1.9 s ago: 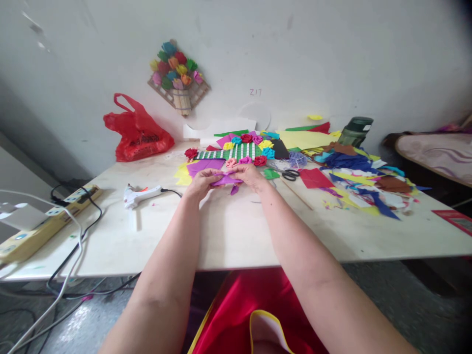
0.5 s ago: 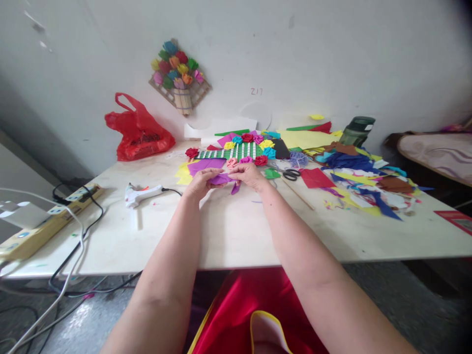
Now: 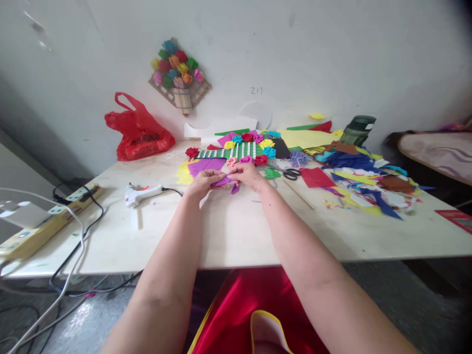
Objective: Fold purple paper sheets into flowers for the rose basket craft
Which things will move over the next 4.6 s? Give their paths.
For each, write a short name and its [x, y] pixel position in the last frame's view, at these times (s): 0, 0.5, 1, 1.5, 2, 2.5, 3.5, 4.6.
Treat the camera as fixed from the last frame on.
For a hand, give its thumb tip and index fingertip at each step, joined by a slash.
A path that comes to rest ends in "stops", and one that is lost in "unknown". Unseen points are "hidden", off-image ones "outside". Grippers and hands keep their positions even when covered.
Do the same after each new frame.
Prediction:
right hand: [227, 177]/[228, 175] [230, 166]/[233, 176] [225, 180]/[233, 182] [225, 178]/[232, 180] [226, 170]/[229, 174] [227, 174]/[230, 176] stops

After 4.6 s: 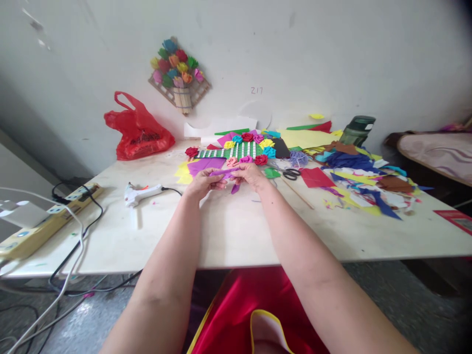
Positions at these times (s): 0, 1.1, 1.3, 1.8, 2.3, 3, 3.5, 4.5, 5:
purple paper sheet folded into a narrow strip: [225, 172] [225, 173] [225, 173] [226, 174] [225, 175] [225, 176] [225, 180] stops
left hand: [223, 177]/[223, 173] [219, 177]/[222, 172] [218, 177]/[222, 171] [217, 177]/[222, 172] [219, 179]/[224, 172] [213, 174]/[217, 171] [227, 169]/[223, 181] [232, 177]/[218, 185] [232, 177]/[223, 185]
right hand: [229, 173]/[230, 172] [232, 174]/[229, 170] [232, 174]/[228, 171] [234, 168]/[232, 173] [229, 174]/[231, 170] [233, 176]/[238, 179] [228, 182]/[234, 185] [227, 178]/[236, 182] [229, 177]/[236, 181]

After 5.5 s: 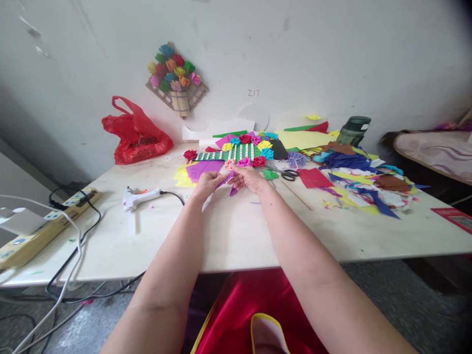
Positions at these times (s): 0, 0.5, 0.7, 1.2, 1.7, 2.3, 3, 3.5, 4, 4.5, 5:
purple paper sheet folded into a narrow strip: [227, 178] [231, 179] [232, 179] [234, 178] [233, 172] [233, 172] [242, 172] [264, 168] [274, 181] stops
left hand: [229, 174]/[219, 184] [232, 175]/[224, 185] [234, 176]/[226, 183] [236, 178]/[227, 186] [232, 172]/[221, 185] [229, 176]/[223, 184] [222, 173]/[217, 185] [226, 175]/[225, 185] [224, 175]/[223, 185] [223, 176]/[222, 186] [211, 181]/[211, 178]
right hand: [231, 164]/[230, 174] [230, 172]/[231, 177] [230, 171]/[232, 177] [227, 171]/[234, 177] [231, 165]/[237, 171] [239, 163]/[241, 167] [242, 167]/[244, 166] [266, 169]/[265, 166] [269, 174]/[268, 174] [270, 172]/[274, 172] [237, 181]/[235, 178]

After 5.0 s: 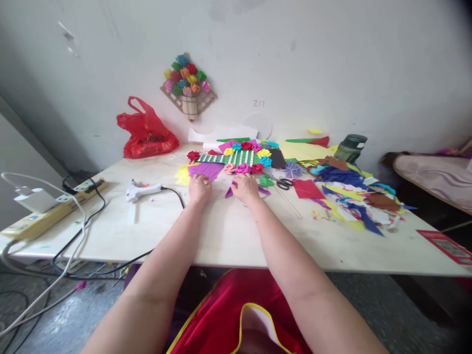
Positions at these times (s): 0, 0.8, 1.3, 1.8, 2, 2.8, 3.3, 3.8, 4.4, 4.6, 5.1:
square purple paper sheet: [205, 171] [205, 171] [205, 171] [205, 171] [206, 171] [233, 172] [236, 174] [226, 180] [230, 186] [231, 190] [229, 192]
left hand: [209, 182]/[210, 180] [206, 179]/[205, 172] [206, 181]/[209, 178] [206, 181]/[209, 177] [205, 179]/[209, 177] [230, 180]/[236, 175] [218, 168]/[220, 167] [219, 173]/[218, 173] [217, 173]/[219, 178] [218, 174]/[216, 180] [223, 182]/[222, 182]
right hand: [233, 184]/[232, 182] [225, 193]/[223, 187] [220, 195]/[219, 189] [220, 195]/[220, 189] [220, 195]/[220, 189] [244, 163]/[231, 172] [243, 170]/[243, 170] [235, 174]/[234, 172] [237, 177]/[241, 181] [235, 180]/[239, 182] [234, 183]/[236, 183]

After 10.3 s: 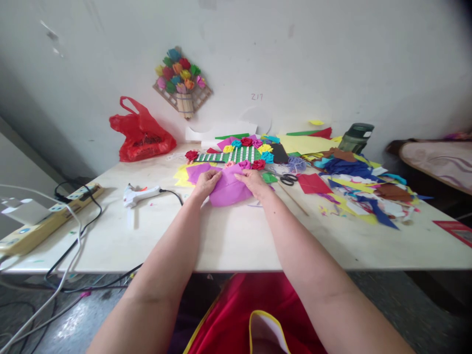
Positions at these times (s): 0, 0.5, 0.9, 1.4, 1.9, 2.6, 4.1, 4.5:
right hand: [233, 175]/[235, 179] [235, 177]/[230, 171] [236, 180]/[226, 176] [236, 182]/[226, 179] [236, 182]/[224, 180] [232, 180]/[229, 171] [232, 178]/[239, 185] [234, 172]/[237, 181]

